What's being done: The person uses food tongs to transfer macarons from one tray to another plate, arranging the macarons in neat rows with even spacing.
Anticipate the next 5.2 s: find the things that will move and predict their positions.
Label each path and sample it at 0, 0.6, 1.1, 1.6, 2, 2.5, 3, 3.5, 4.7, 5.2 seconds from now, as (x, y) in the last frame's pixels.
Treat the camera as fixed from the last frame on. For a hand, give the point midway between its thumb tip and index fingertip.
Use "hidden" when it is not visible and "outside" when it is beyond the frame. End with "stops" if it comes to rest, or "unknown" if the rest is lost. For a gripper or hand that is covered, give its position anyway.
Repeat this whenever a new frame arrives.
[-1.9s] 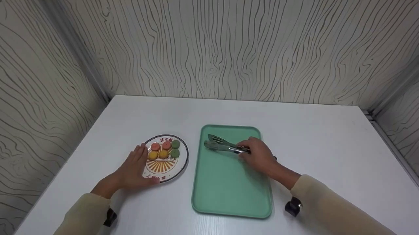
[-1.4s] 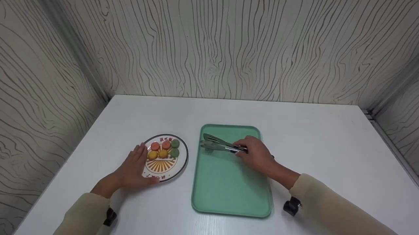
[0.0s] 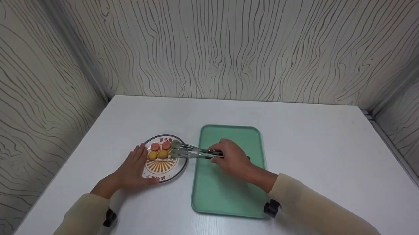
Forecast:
metal food tongs: (209, 154) (200, 158) (192, 161) (186, 164) (185, 164) (190, 165) (192, 165) (184, 165) (192, 166) (200, 164)
green macaron: (176, 150) (170, 156) (163, 160) (157, 164) (158, 165) (159, 165) (158, 165) (151, 165) stops
right hand: (214, 162) (204, 165) (197, 167) (190, 170) (190, 172) (195, 172) (197, 173) (190, 172) (197, 172) (204, 170)

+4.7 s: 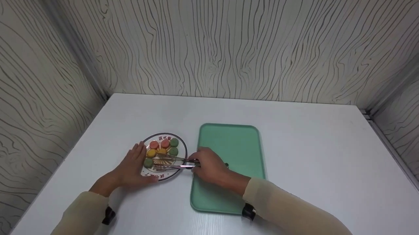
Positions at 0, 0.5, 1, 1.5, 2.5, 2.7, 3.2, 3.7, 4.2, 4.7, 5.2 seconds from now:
metal food tongs: (191, 164) (199, 162) (206, 161) (219, 157) (254, 158) (261, 159) (279, 159) (300, 156) (309, 156) (314, 156) (322, 158)
right hand: (196, 170) (203, 169) (210, 167) (223, 163) (256, 165) (264, 166) (282, 166) (303, 162) (312, 163) (317, 164) (325, 165)

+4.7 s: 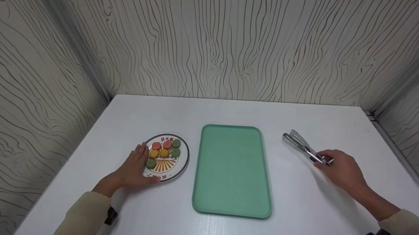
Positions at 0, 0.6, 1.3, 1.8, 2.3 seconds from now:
metal food tongs: (318, 158) (325, 160) (323, 168) (316, 171) (314, 172)

